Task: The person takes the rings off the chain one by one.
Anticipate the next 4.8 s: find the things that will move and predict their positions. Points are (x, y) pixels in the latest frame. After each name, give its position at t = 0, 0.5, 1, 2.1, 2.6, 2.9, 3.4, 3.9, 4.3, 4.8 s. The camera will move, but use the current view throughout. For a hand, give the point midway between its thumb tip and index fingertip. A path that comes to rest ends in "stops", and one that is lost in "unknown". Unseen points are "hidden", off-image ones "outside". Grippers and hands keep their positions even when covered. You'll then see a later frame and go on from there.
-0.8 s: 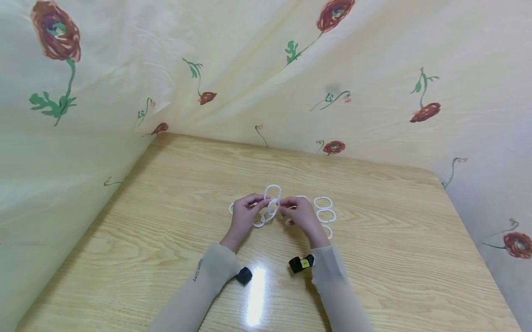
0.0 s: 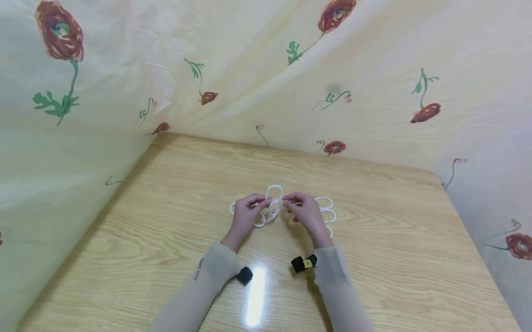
right hand: (292, 201) (291, 201) (291, 202) (294, 198) (293, 195) (293, 197) (284, 213) (286, 212) (291, 205) (293, 200)

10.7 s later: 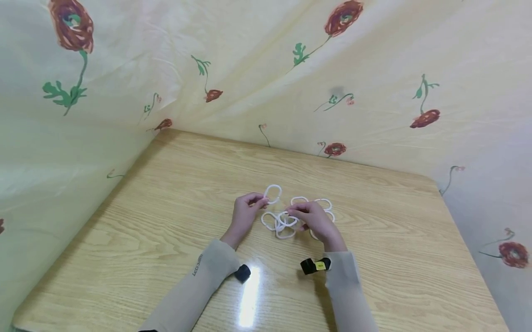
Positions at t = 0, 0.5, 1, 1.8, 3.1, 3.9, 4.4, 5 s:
white plastic ring: (273, 194) (271, 195) (272, 192) (277, 193) (279, 203) stops
white plastic ring: (288, 219) (293, 226) (294, 228) (296, 229) (293, 231) (294, 230) (293, 228) (292, 224)
left hand: (277, 199) (275, 200) (276, 196) (281, 195) (281, 204) (276, 194) (271, 189) (281, 196)
right hand: (296, 212) (300, 221) (302, 222) (303, 222) (300, 225) (302, 224) (302, 222) (302, 217)

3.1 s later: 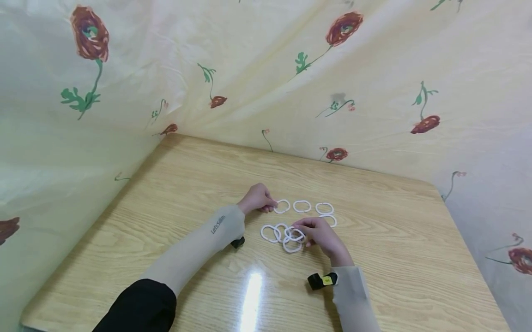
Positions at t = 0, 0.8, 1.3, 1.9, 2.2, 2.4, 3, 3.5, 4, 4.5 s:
white plastic ring: (295, 233) (296, 232) (295, 231) (294, 227) (293, 225) (292, 224) (290, 221) stops
left hand: (283, 207) (278, 197) (274, 192) (284, 199) (291, 219) (292, 222) (291, 226) (290, 223) (293, 223) (296, 226)
right hand: (302, 228) (304, 227) (304, 225) (304, 220) (303, 218) (303, 218) (304, 215) stops

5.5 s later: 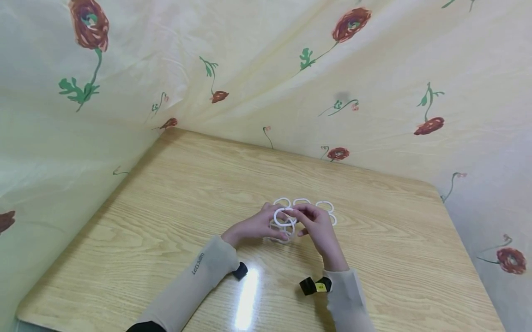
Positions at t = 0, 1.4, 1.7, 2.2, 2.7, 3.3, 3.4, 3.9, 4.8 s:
chain of white plastic rings: (281, 231) (278, 226) (277, 226) (272, 225) (272, 223) (272, 224) (272, 225) (273, 232) (275, 231)
white plastic ring: (285, 217) (300, 205) (302, 205) (303, 204) (304, 203) (304, 204) (303, 204) (303, 204) (297, 207)
left hand: (299, 232) (296, 226) (295, 221) (291, 212) (290, 210) (288, 213) (288, 214) (290, 223) (287, 221)
right hand: (299, 210) (317, 202) (318, 201) (320, 200) (321, 200) (320, 200) (320, 200) (320, 200) (313, 205)

